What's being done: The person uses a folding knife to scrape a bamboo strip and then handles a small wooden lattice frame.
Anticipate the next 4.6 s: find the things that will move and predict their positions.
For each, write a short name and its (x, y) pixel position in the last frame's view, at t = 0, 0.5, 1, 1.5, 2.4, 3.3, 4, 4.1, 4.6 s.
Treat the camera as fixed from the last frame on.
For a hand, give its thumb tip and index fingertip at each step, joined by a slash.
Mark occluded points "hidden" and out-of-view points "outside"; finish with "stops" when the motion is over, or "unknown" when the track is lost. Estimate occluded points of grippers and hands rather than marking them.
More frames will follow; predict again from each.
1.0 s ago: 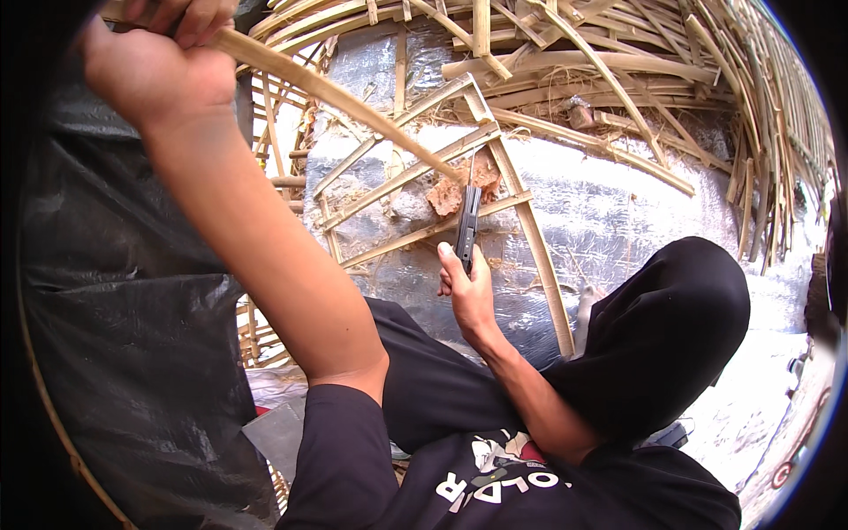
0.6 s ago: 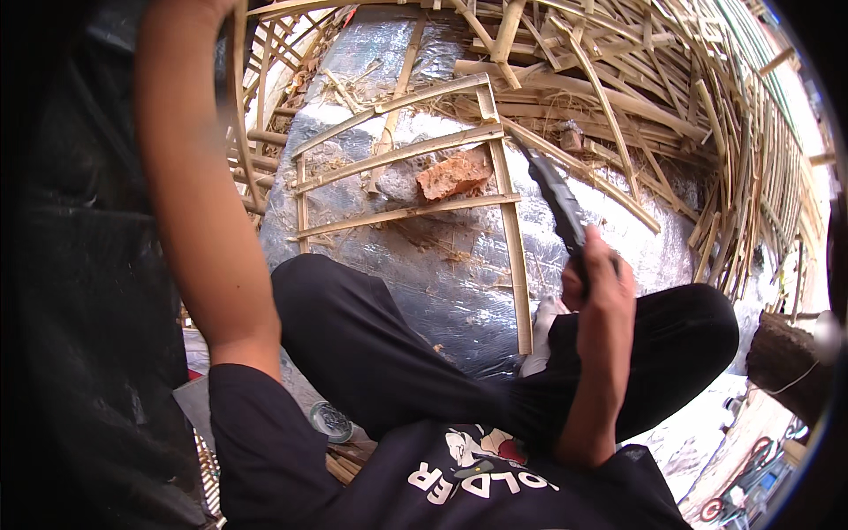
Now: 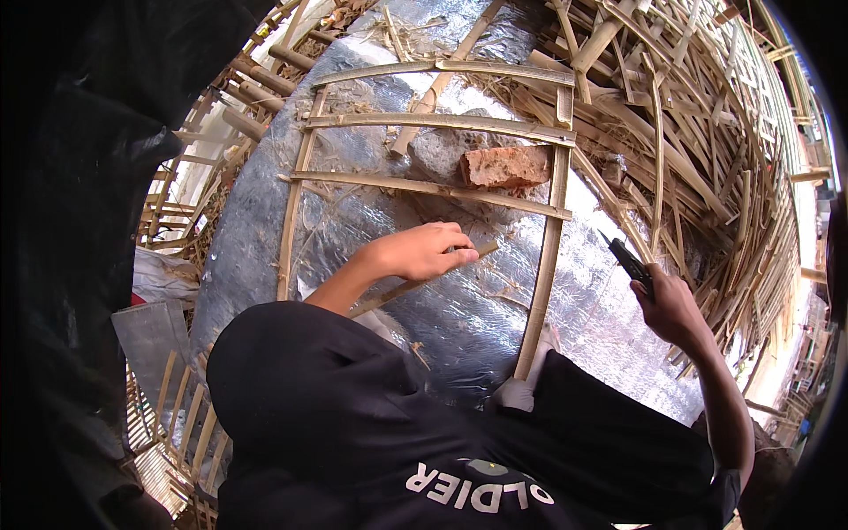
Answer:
black folding knife: (629, 262) (612, 281) (607, 286) (598, 285) stops
bamboo lattice frame: (428, 185) (427, 193) (426, 200) (409, 182) (514, 129) (569, 184) (597, 174) (604, 174) (599, 182)
bamboo strip: (404, 286) (440, 285) stops
left hand: (471, 246)/(461, 251) (297, 167)/(285, 184) (298, 174)/(284, 186) (257, 144)/(261, 169) (303, 101)/(321, 126) (457, 153)/(446, 166) (458, 137)/(455, 147) (469, 139)/(462, 135) (477, 172)/(466, 135)
right hand: (639, 285)/(651, 286) (627, 327)/(632, 297) (622, 332)/(626, 304) (611, 250)/(589, 259) (656, 186)/(640, 197) (677, 241)/(665, 254) (692, 239)/(681, 250) (697, 240)/(687, 251) (685, 248)/(676, 259)

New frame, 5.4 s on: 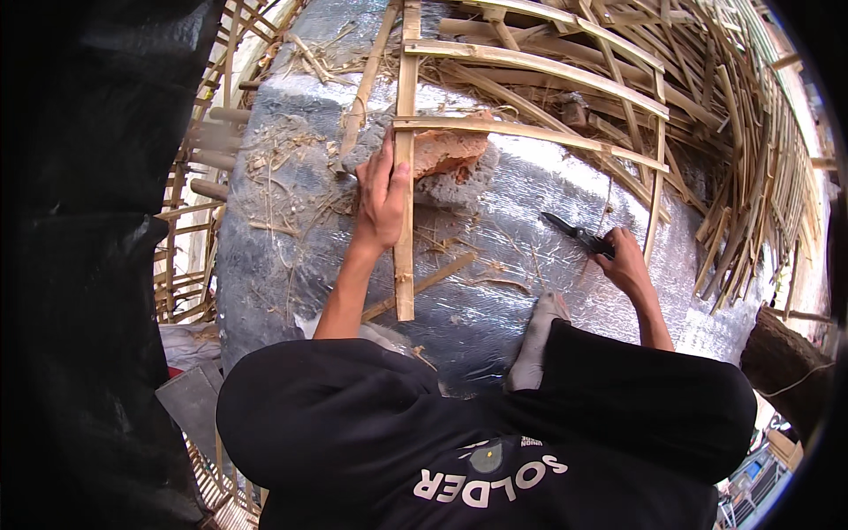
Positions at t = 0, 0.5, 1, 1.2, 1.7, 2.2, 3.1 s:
black folding knife: (583, 238) (566, 249) stops
bamboo lattice frame: (541, 132) (531, 130) (542, 131) (553, 127) (548, 115) (551, 129) (552, 135)
left hand: (400, 167)/(387, 131) (398, 163)/(396, 139) (380, 158)/(378, 138) (341, 183)/(350, 165) (346, 307)/(331, 293) (325, 423)/(316, 422) (307, 417)/(302, 416)
right hand: (593, 257)/(606, 240) (570, 231)/(586, 208) (575, 145)/(570, 131) (585, 141)/(578, 125) (594, 142)/(586, 124) (588, 147)/(581, 127) (582, 151)/(578, 131)

